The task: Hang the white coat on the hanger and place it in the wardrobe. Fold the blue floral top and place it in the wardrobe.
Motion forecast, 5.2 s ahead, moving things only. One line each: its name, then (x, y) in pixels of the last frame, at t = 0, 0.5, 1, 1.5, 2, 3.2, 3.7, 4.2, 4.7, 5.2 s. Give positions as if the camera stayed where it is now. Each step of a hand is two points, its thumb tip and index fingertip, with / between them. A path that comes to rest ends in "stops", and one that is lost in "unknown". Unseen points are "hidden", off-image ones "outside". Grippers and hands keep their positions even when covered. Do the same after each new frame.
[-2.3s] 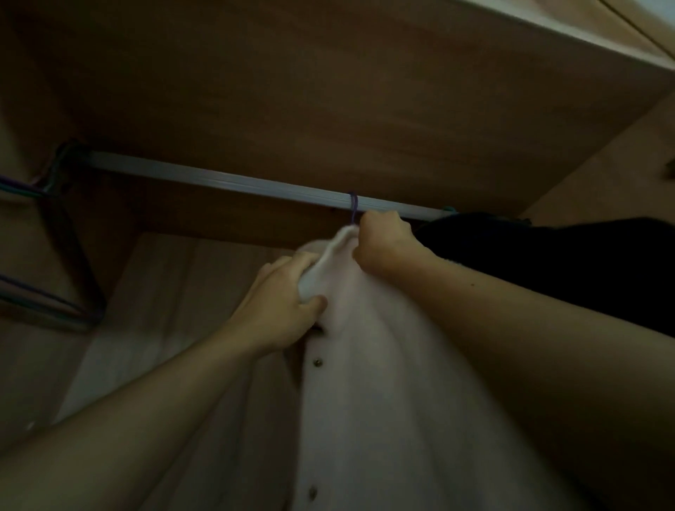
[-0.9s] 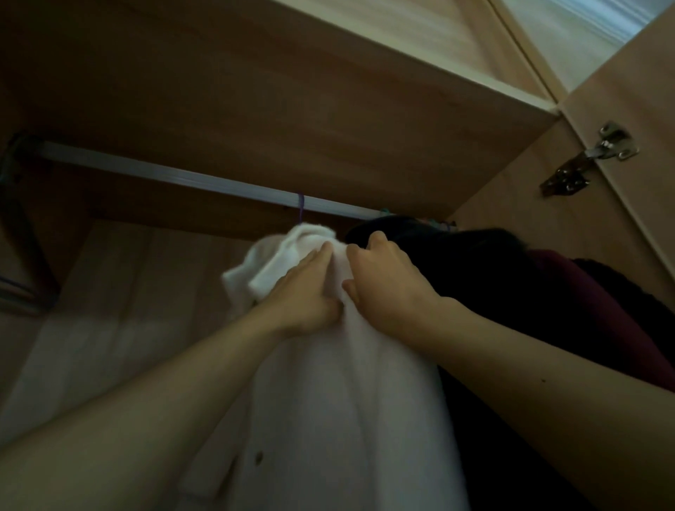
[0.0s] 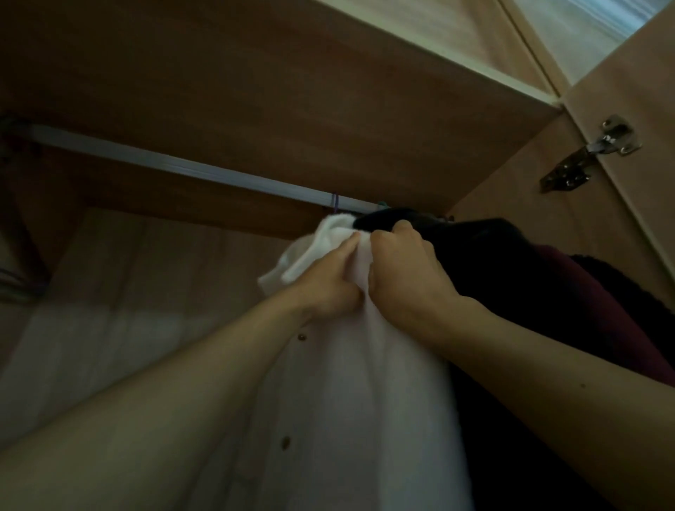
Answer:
white coat on a purple hanger: (364, 390) (335, 400) (328, 461) outside outside outside hidden hidden hidden hidden
right hand: (379, 262)/(372, 252) (321, 267)/(333, 235) (331, 347)/(353, 287) (378, 428)/(397, 336) unknown

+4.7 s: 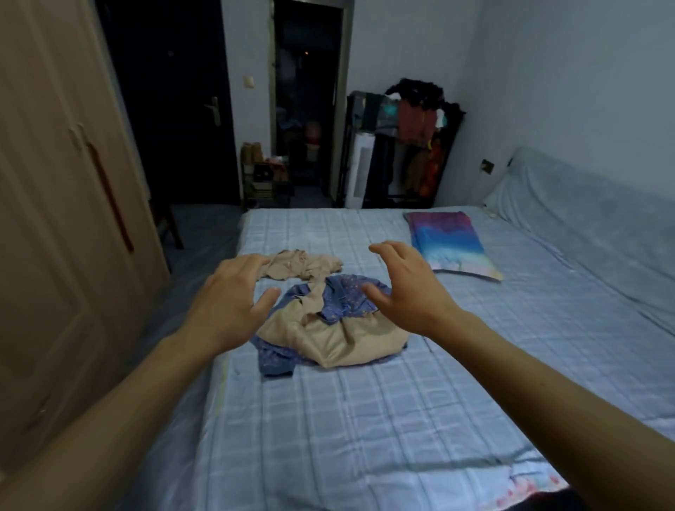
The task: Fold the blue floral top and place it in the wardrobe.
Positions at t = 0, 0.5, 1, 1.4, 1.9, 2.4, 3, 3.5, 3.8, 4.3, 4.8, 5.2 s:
blue floral top with beige lining: (329, 325) (329, 325) (329, 325) (329, 325) (329, 325) (329, 325) (342, 327) (341, 321) (341, 316) (345, 299) (354, 286) (366, 269)
left hand: (277, 289)/(267, 262) (407, 287)/(384, 270) (395, 272)/(380, 262) (362, 267)/(353, 262) (345, 273)/(337, 273) (344, 292)/(340, 285) (340, 301)/(335, 302) (331, 300)/(330, 298) (325, 296)/(327, 289) (320, 269)/(322, 267) (328, 250)/(328, 248) (331, 223)/(333, 220)
right hand: (364, 282)/(372, 246) (460, 290)/(459, 261) (436, 279)/(433, 256) (400, 265)/(398, 252) (372, 271)/(371, 263) (351, 294)/(349, 286) (340, 309)/(340, 305) (345, 300)/(347, 300) (358, 303)/(355, 294) (366, 279)/(360, 270) (380, 265)/(379, 258) (396, 230)/(393, 227)

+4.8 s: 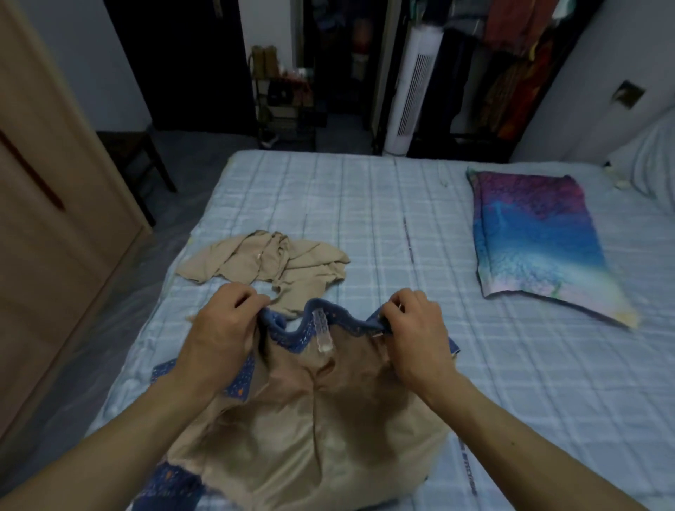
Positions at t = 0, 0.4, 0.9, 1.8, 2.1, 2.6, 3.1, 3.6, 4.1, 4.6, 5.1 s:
blue floral top with beige lining: (311, 406) (302, 477) hidden hidden hidden hidden hidden hidden hidden hidden hidden
left hand: (252, 312)/(259, 300) (203, 286)/(215, 273) outside unknown
right hand: (389, 341)/(388, 326) (439, 306)/(431, 299) outside unknown

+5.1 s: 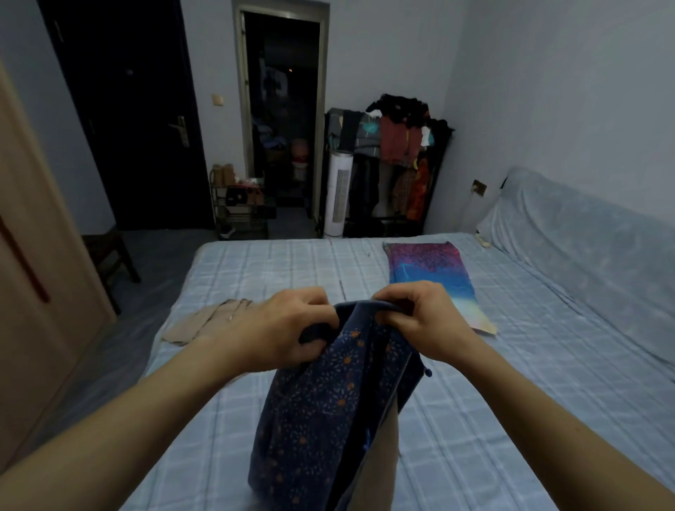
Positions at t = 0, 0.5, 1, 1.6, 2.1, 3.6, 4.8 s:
blue floral top with beige lining: (332, 406) (365, 381) (369, 387) (376, 375) (348, 353) (355, 334) (347, 246)
left hand: (324, 341)/(335, 331) (307, 297)/(307, 296) (299, 306)/(308, 318) (310, 269)/(317, 258) (304, 200)/(315, 200) (270, 208)/(281, 195) (289, 194)/(297, 189)
right hand: (380, 315)/(370, 308) (390, 297)/(381, 293) (398, 294)/(389, 288) (409, 281)/(401, 275) (410, 284)/(414, 288) (403, 258)/(404, 250) (391, 212)/(389, 208)

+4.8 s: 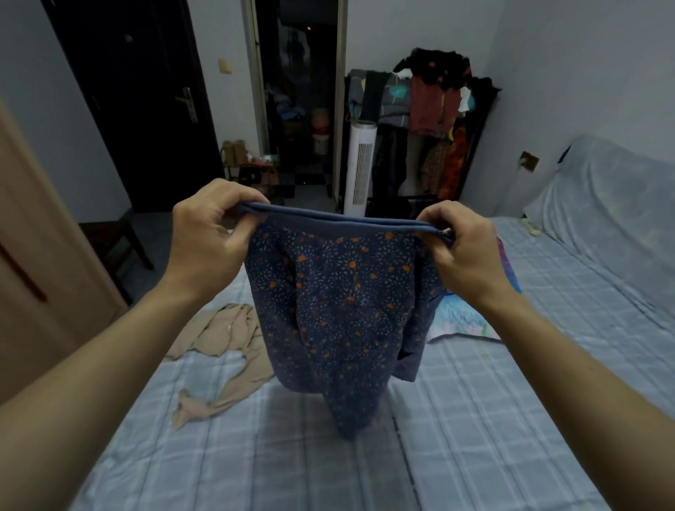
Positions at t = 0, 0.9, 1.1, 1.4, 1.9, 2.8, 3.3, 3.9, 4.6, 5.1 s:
blue floral top with beige lining: (346, 308) outside outside outside outside outside outside outside stops
left hand: (252, 211)/(265, 202) outside outside unknown
right hand: (426, 231)/(422, 225) outside outside outside outside (398, 503)/(400, 509) outside/(388, 499) outside outside outside

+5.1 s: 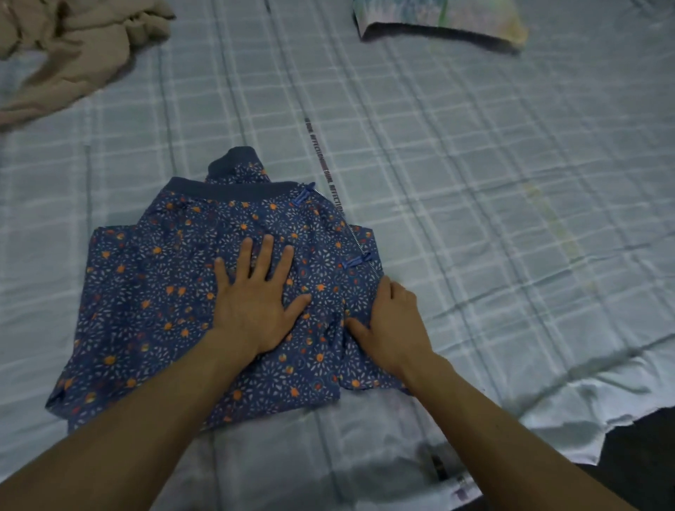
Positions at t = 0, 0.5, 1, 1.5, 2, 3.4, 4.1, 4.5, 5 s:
blue floral top with beige lining: (232, 306) (240, 304) (230, 308) (200, 305) (186, 310) (189, 312) (196, 301) (208, 298) (196, 309)
left hand: (309, 292)/(286, 241) (311, 294)/(289, 245) (279, 292)/(268, 245) (214, 275)/(198, 243) (178, 248)/(160, 213) (178, 284)/(163, 228) (179, 244)/(143, 191) (191, 249)/(165, 210) (161, 242)/(142, 188)
right hand: (345, 315)/(377, 281) (348, 305)/(371, 284) (279, 273)/(287, 267) (143, 339)/(158, 317) (166, 301)/(207, 257) (228, 256)/(260, 234) (227, 229)/(259, 200) (234, 225)/(248, 206) (252, 228)/(243, 225)

